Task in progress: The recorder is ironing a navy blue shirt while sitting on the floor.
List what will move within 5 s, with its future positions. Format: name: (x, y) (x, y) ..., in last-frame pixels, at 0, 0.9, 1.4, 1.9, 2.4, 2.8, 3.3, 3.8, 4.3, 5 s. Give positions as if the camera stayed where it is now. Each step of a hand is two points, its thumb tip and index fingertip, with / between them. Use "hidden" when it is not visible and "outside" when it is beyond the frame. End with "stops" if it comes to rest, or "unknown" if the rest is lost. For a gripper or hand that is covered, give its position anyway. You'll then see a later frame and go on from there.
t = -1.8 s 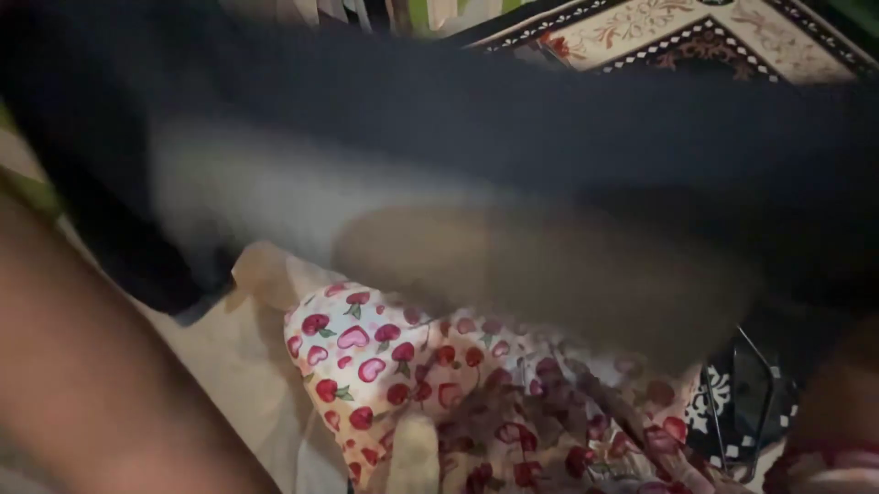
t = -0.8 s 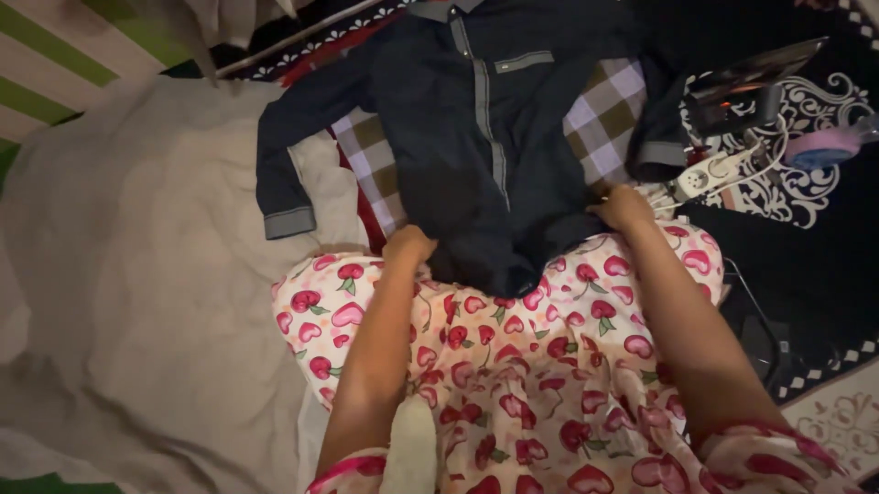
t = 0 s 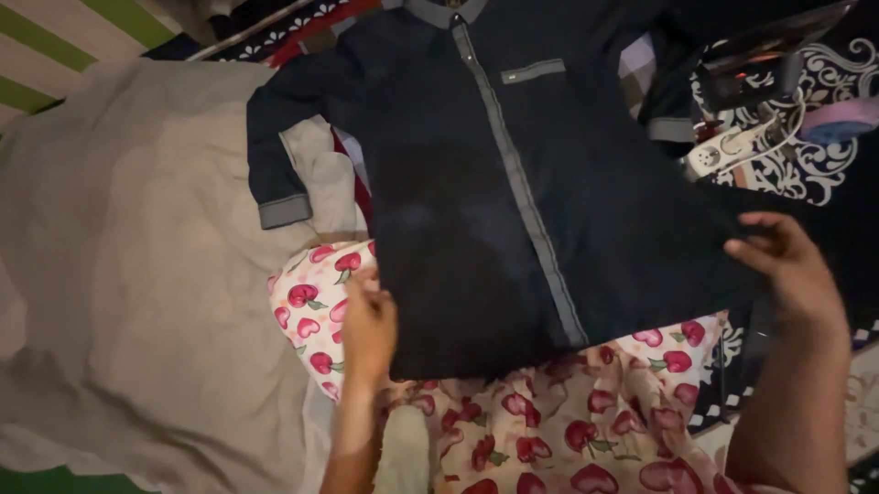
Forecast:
navy blue shirt with gray trim: (511, 172) (516, 175) (525, 174) (533, 177) (526, 181) (511, 166) (499, 156) stops
left hand: (386, 289)/(375, 273) (409, 319)/(385, 309) (427, 336)/(392, 321) (408, 343)/(394, 344) (390, 358)/(375, 362) (425, 237)/(397, 217) (470, 80)/(470, 55) (466, 46)/(459, 53) stops
right hand: (731, 248)/(744, 221) (733, 279)/(745, 270) (752, 276)/(760, 279) (760, 287)/(752, 292) (753, 299)/(770, 295) (665, 161)/(694, 144) (473, 52)/(475, 39) (483, 45)/(485, 38) stops

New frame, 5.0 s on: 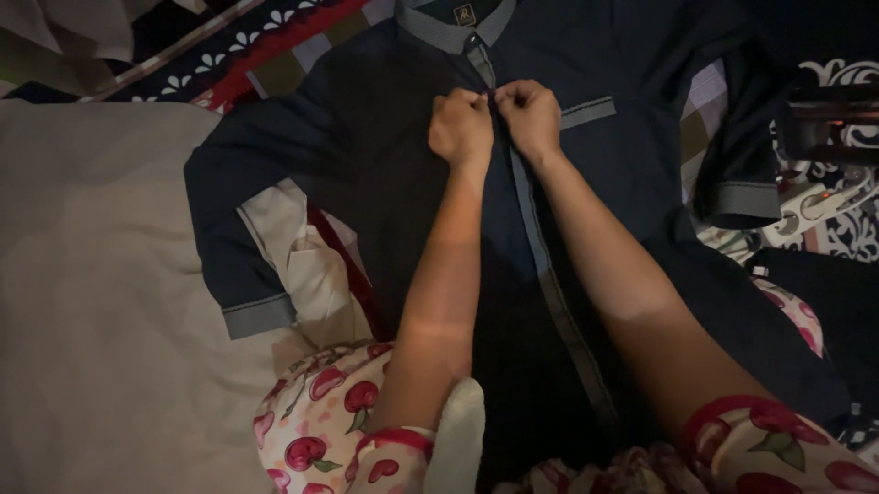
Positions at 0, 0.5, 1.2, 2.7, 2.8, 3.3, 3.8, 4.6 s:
navy blue shirt with gray trim: (530, 231) (531, 230) (532, 230) (551, 245) (551, 245) (554, 241) (566, 246) (551, 248)
corded clothes iron: (834, 132) (834, 132) (834, 132) (834, 132) (834, 132) (869, 80) outside (459, 111)
left hand: (482, 94)/(472, 97) (489, 101)/(483, 89) (483, 103)/(478, 90) (446, 265)/(388, 226) (448, 284)/(388, 249) (439, 291)/(384, 275) (384, 229)/(345, 210) (378, 228)/(338, 238)
right hand: (500, 93)/(501, 91) (499, 96)/(499, 89) (490, 103)/(489, 94) (776, 134)/(785, 133) (779, 123)/(817, 115) (844, 54)/outside outside (436, 62)/(466, 41)

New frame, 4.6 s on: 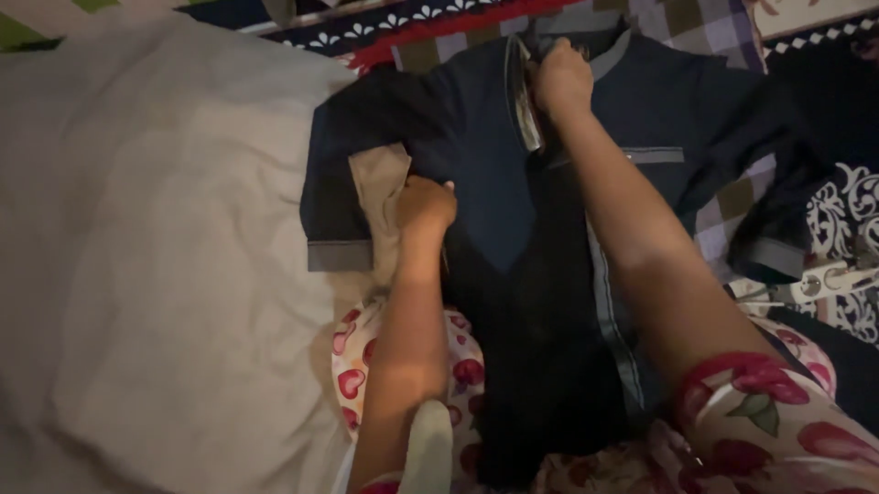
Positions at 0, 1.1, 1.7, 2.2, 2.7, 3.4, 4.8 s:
corded clothes iron: (547, 99) (510, 132) (501, 117) (500, 121) (503, 106) (533, 95) (504, 96)
left hand: (449, 182)/(409, 185) (455, 157)/(426, 155) (458, 155)/(430, 152) (458, 156)/(432, 157) (463, 158)/(437, 155) stops
right hand: (529, 62)/(559, 52) (498, 115)/(524, 103) (486, 98)/(513, 83) (489, 105)/(518, 87) (495, 87)/(522, 72) (527, 65)/(560, 54) (490, 80)/(517, 59)

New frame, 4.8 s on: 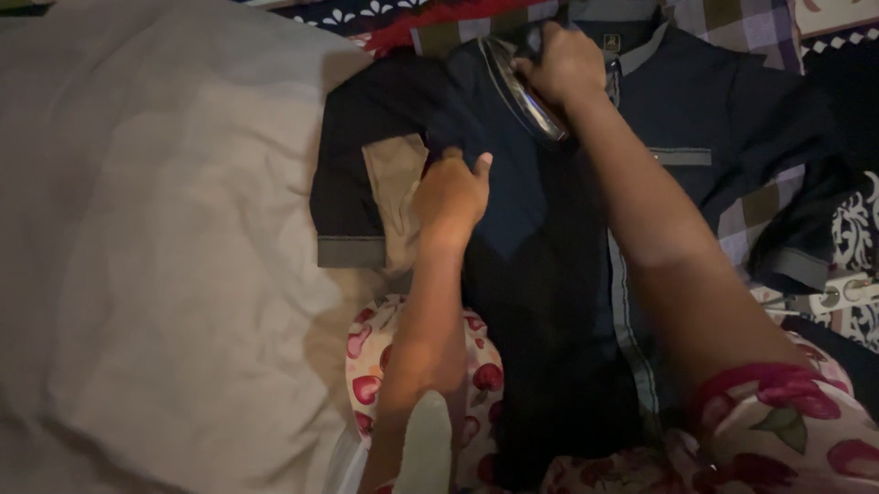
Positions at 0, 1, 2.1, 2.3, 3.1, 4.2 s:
navy blue shirt with gray trim: (611, 236) (629, 269) (623, 266) (618, 263) (623, 272) (623, 272)
corded clothes iron: (536, 85) (552, 214) (512, 249) (505, 245) (501, 288) (532, 163)
left hand: (486, 153)/(455, 148) (476, 225)/(448, 227) (459, 269)/(452, 273) (452, 273)/(452, 280) (400, 197)/(393, 194) (458, 192)/(428, 183)
right hand: (516, 64)/(548, 41) (536, 200)/(568, 183) (495, 246)/(523, 224) (489, 243)/(516, 220) (484, 293)/(507, 269) (527, 138)/(554, 127)

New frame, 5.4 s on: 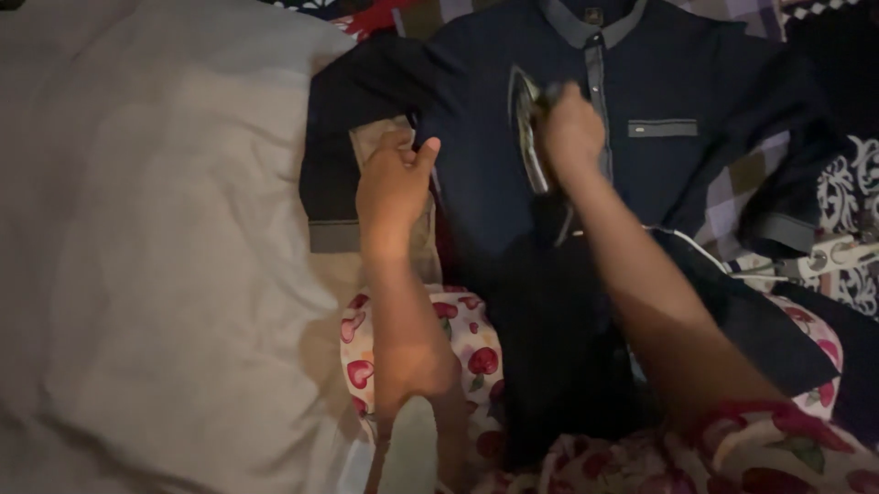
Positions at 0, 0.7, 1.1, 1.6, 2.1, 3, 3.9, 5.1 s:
corded clothes iron: (545, 134) (569, 147) (569, 121) (549, 226) (532, 181) (521, 237) (489, 228) (515, 95)
right hand: (536, 111)/(565, 102) (565, 117)/(594, 117) (570, 90)/(599, 87) (540, 217)/(571, 208) (521, 166)/(551, 155) (509, 233)/(535, 215) (470, 233)/(491, 209) (499, 71)/(533, 53)

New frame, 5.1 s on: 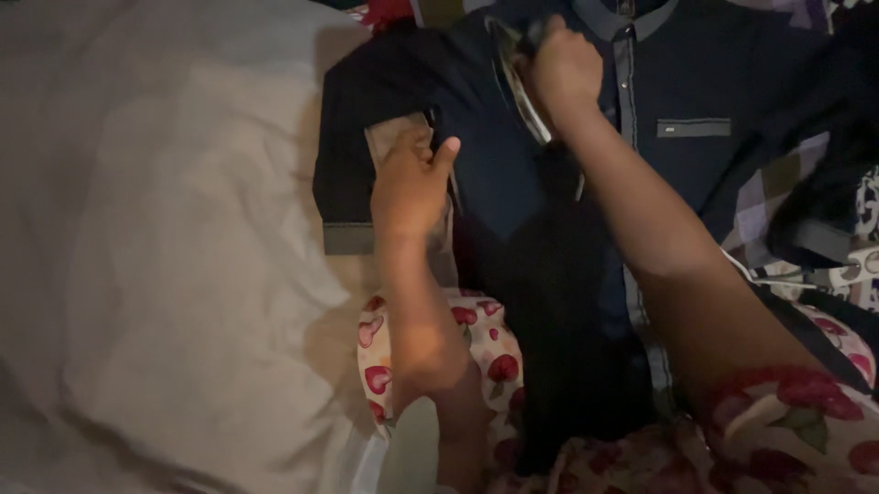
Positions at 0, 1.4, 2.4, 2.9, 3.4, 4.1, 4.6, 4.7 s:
corded clothes iron: (533, 82) (582, 76) (599, 153) (591, 148) (579, 196) (556, 243) (542, 221) (569, 209)
left hand: (457, 140)/(422, 128) (461, 143)/(428, 131) (449, 157)/(414, 149) (451, 155)/(420, 146) (451, 156)/(414, 144) (457, 169)/(422, 157) (449, 174)/(417, 161) (449, 175)/(418, 166)
right hand: (515, 57)/(553, 36) (586, 24)/(595, 30) (610, 117)/(636, 120) (596, 110)/(624, 111) (576, 175)/(605, 167) (550, 243)/(575, 208) (534, 202)/(564, 181) (573, 187)/(606, 166)

